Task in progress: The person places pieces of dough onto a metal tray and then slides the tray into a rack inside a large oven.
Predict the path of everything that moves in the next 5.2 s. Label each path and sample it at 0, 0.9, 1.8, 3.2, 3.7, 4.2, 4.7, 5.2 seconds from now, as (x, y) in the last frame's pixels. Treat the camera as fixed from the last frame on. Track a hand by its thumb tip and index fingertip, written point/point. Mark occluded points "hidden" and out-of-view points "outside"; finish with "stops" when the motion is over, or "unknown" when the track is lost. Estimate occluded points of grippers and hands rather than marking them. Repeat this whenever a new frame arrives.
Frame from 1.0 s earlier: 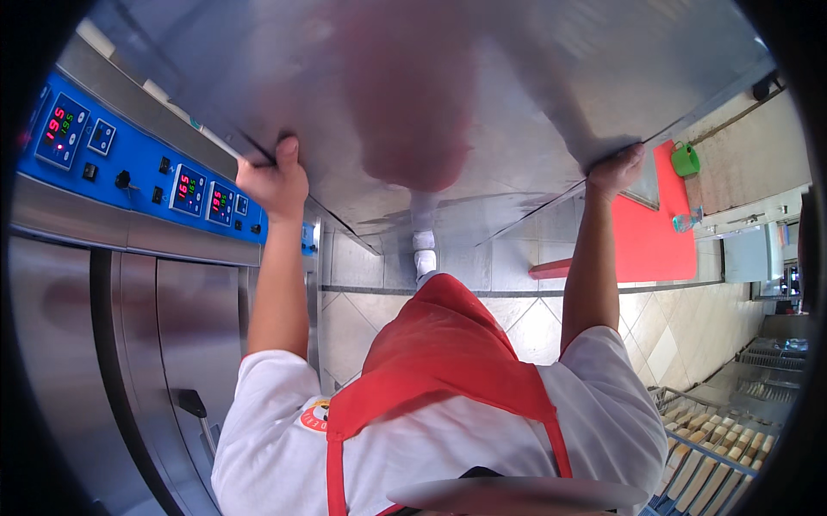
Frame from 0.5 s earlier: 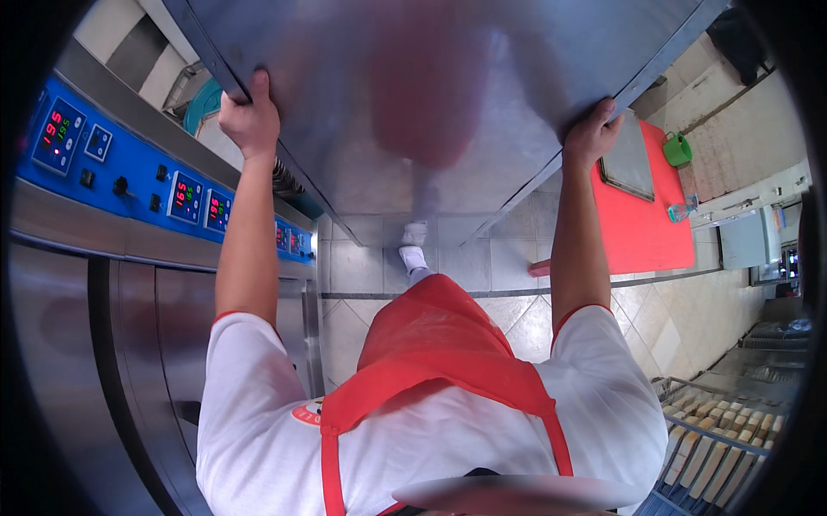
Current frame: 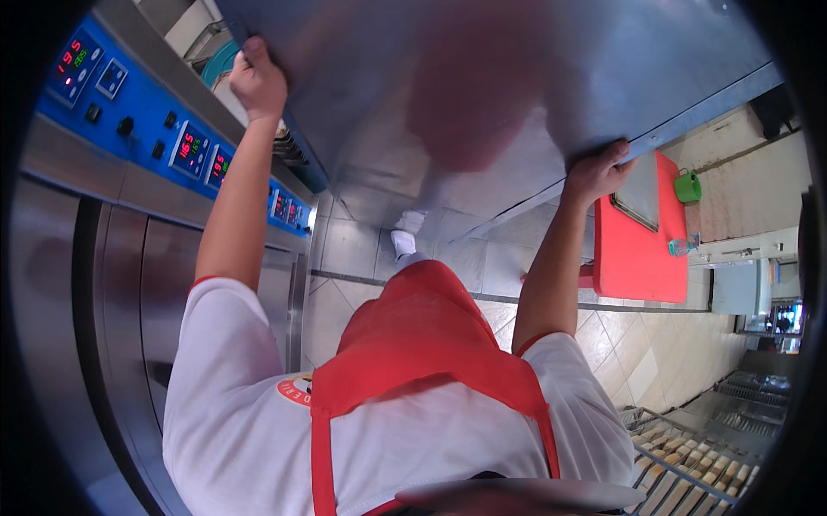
tall stainless steel rack cabinet: (446, 110) (474, 86) outside outside outside outside outside outside
left hand: (260, 37)/(266, 52) outside/(327, 7) outside outside outside outside outside (601, 63)/(594, 77)
right hand: (626, 141)/(617, 135) (621, 61)/(617, 63) outside outside outside outside outside (614, 113)/(620, 110)

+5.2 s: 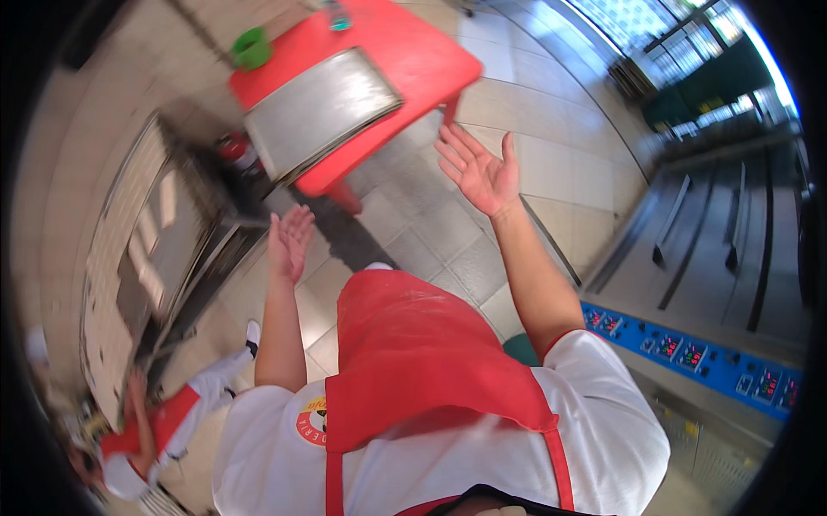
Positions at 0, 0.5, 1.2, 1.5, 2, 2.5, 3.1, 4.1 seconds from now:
steel oven door with bar handle: (734, 232) (734, 232) (734, 210) (731, 199) (687, 189) (688, 211) hidden hidden
left hand: (271, 215)/(297, 208) (426, 67)/(419, 65) (542, 42)/(537, 40) (594, 50)/(588, 50) (674, 58)/(674, 59) (646, 85)/(644, 85) (536, 66)/(532, 70) outside
right hand: (514, 133)/(454, 128) (602, 200)/(596, 205) (733, 242)/(731, 239) (726, 224)/(724, 220) (670, 199)/(671, 202) (549, 62)/(543, 61) outside outside

